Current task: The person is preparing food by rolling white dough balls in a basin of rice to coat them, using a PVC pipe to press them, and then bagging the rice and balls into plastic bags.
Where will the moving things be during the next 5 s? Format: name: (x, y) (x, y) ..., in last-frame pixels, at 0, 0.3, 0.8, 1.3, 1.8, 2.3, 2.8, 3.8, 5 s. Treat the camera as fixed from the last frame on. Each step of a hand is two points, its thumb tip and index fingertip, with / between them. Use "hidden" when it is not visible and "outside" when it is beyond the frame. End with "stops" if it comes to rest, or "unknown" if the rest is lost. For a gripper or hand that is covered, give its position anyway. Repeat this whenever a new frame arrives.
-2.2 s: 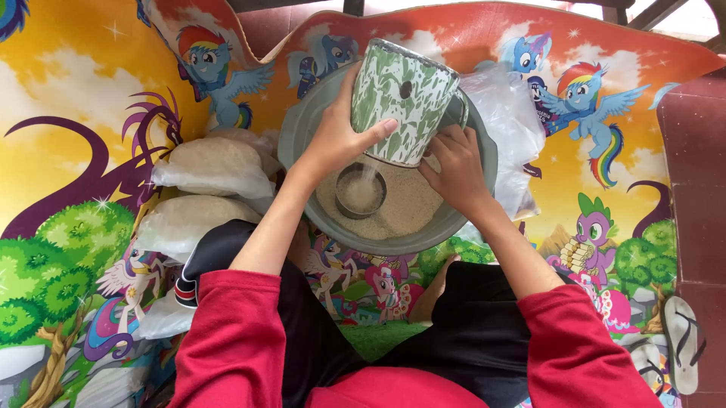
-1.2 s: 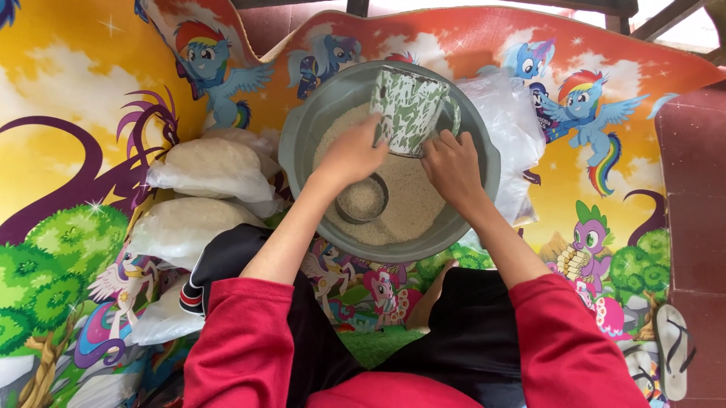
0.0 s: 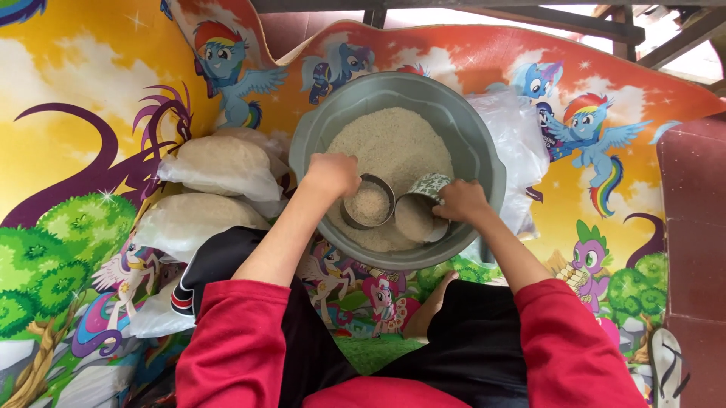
green and white marbled enamel mug: (425, 206) (435, 201) (430, 139) (430, 129) (424, 122) (423, 112) (425, 108) (428, 105) (431, 105)
left hand: (353, 179)/(347, 164) (358, 179)/(350, 163) (366, 159)/(360, 146) (383, 115)/(380, 132) (384, 98)/(385, 121) (389, 98)/(381, 113) (397, 100)/(388, 104) (397, 100)/(389, 94) (398, 102)/(390, 90)
right hand: (437, 211)/(448, 201) (448, 196)/(461, 188) (456, 156)/(456, 164) (450, 165)/(446, 179) (440, 165)/(455, 173) (435, 166)/(452, 175) (435, 165)/(450, 170) stops

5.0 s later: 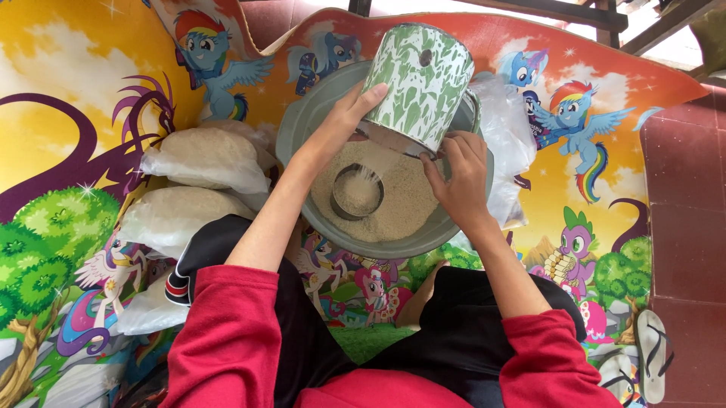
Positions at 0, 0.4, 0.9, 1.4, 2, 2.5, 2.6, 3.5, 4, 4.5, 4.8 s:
left hand: (383, 85)/(375, 75) (382, 85)/(375, 75) (384, 86)/(378, 75) (385, 87)/(378, 73) (382, 87)/(376, 73) (385, 88)/(378, 71) (383, 88)/(376, 70) (380, 94)/(384, 70) (380, 94)/(385, 69) (382, 99)/(381, 66) (384, 103)/(383, 63)

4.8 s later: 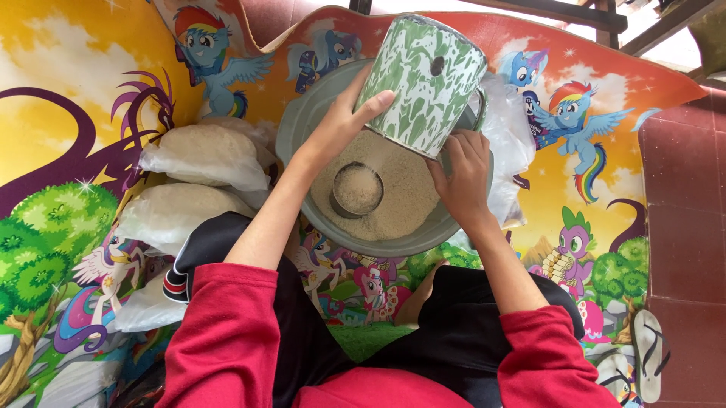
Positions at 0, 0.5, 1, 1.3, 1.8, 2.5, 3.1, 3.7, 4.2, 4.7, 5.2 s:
green and white marbled enamel mug: (423, 85) (424, 91) (409, 88) (392, 98) (405, 127) (412, 171) (427, 156) (388, 125) (387, 109) (383, 99) (384, 88)
left hand: (388, 100)/(386, 60) (400, 118)/(386, 50) (380, 109)/(365, 53) (374, 89)/(352, 75) (370, 139)/(365, 132) (354, 151)/(346, 141) (357, 144)/(349, 138) (341, 101)/(340, 115) (337, 83)/(343, 105) (355, 82)/(353, 100) (371, 84)/(345, 75)
right hand: (428, 161)/(438, 146) (429, 157)/(437, 127) (427, 144)/(436, 139) (415, 137)/(423, 129) (422, 156)/(424, 163) (425, 195)/(429, 186) (447, 159)/(463, 154) (414, 143)/(416, 161) (407, 144)/(414, 158) (408, 149)/(419, 155) (407, 142)/(422, 150)

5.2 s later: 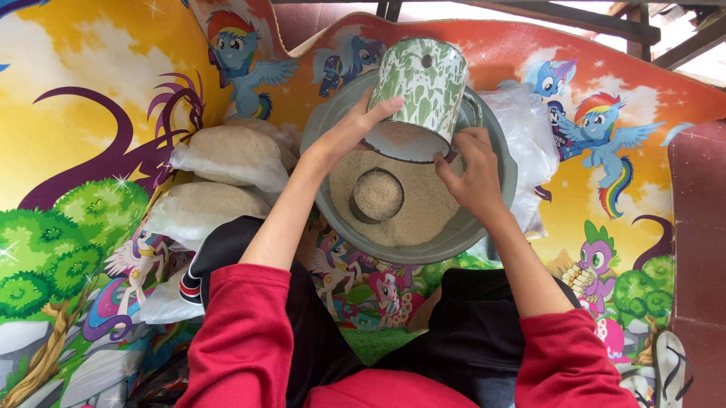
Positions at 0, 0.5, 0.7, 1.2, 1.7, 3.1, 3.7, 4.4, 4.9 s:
green and white marbled enamel mug: (416, 100) (419, 95) (420, 93) (421, 92) (422, 91) (437, 97) (431, 89) (412, 104) (425, 122)
left hand: (407, 96)/(377, 85) (406, 97)/(383, 77) (406, 97)/(383, 77) (400, 108)/(391, 75) (400, 108)/(393, 73) (417, 119)/(406, 76) (410, 116)/(394, 61) (389, 132)/(378, 79) (401, 151)/(391, 92)
right hand: (435, 152)/(450, 161) (436, 151)/(449, 158) (436, 150)/(449, 157) (439, 155)/(448, 150) (438, 154)/(451, 154) (450, 161)/(462, 156) (442, 154)/(454, 147) (430, 168)/(438, 163) (446, 179)/(452, 166)

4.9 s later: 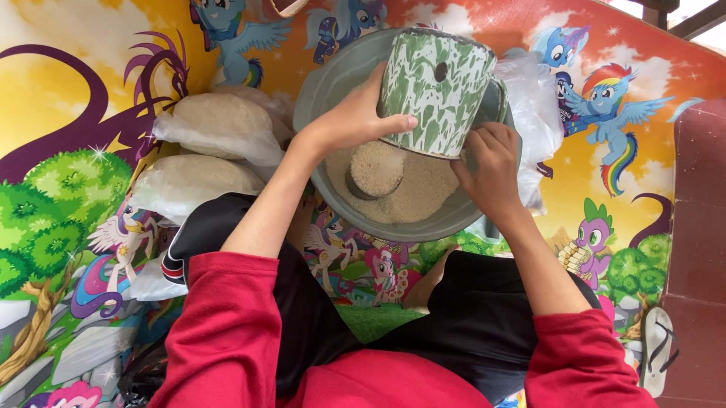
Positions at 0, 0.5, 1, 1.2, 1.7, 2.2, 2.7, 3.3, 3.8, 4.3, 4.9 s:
green and white marbled enamel mug: (436, 94) (428, 94) (430, 86) (429, 84) (413, 89) (427, 151) (443, 163) (473, 107) (440, 93) (431, 79) (430, 67)
left hand: (409, 126)/(400, 59) (397, 128)/(384, 60) (400, 108)/(391, 58) (395, 107)/(388, 74) (366, 130)/(350, 123) (356, 138)/(346, 122) (357, 139)/(347, 121) (388, 97)/(383, 96) (396, 47)/(385, 80) (413, 41)/(386, 58) (431, 49)/(390, 41)
right hand: (455, 158)/(463, 145) (448, 156)/(456, 141) (457, 129)/(458, 131) (449, 126)/(448, 124) (430, 128)/(432, 130) (438, 170)/(440, 178) (451, 179)/(459, 163) (504, 128)/(504, 147) (476, 130)/(471, 130) (454, 132)/(466, 135) (447, 125)/(462, 131)

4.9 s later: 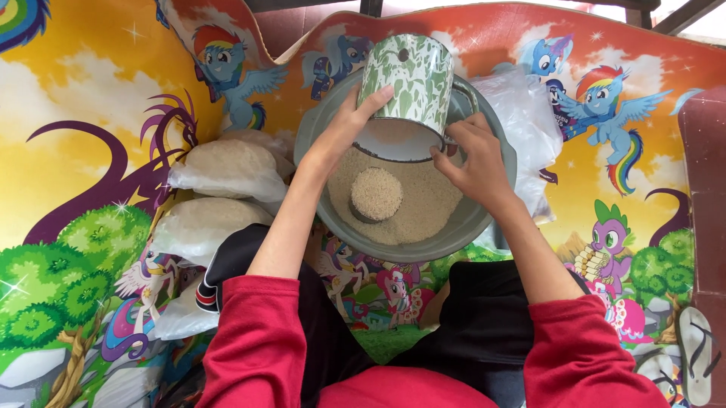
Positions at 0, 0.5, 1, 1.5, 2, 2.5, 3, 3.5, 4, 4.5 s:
green and white marbled enamel mug: (405, 96) (407, 93) (408, 99) (410, 99) (411, 102) (436, 105) (506, 113) (567, 165) (544, 204) (527, 209)
left hand: (399, 84)/(368, 78) (393, 101)/(380, 80) (398, 108)/(385, 85) (400, 111)/(384, 80) (402, 118)/(373, 66) (429, 133)/(396, 55) (472, 115)/(456, 86) (498, 204)/(498, 177) (474, 207)/(483, 181) (479, 204)/(489, 183)
right hand: (429, 146)/(445, 149) (436, 152)/(446, 146) (436, 157)/(442, 146) (436, 158)/(443, 144) (439, 156)/(442, 144) (452, 156)/(462, 151) (540, 148)/(550, 157) (604, 179)/(606, 193) (544, 227)/(541, 232) (528, 231)/(519, 238)

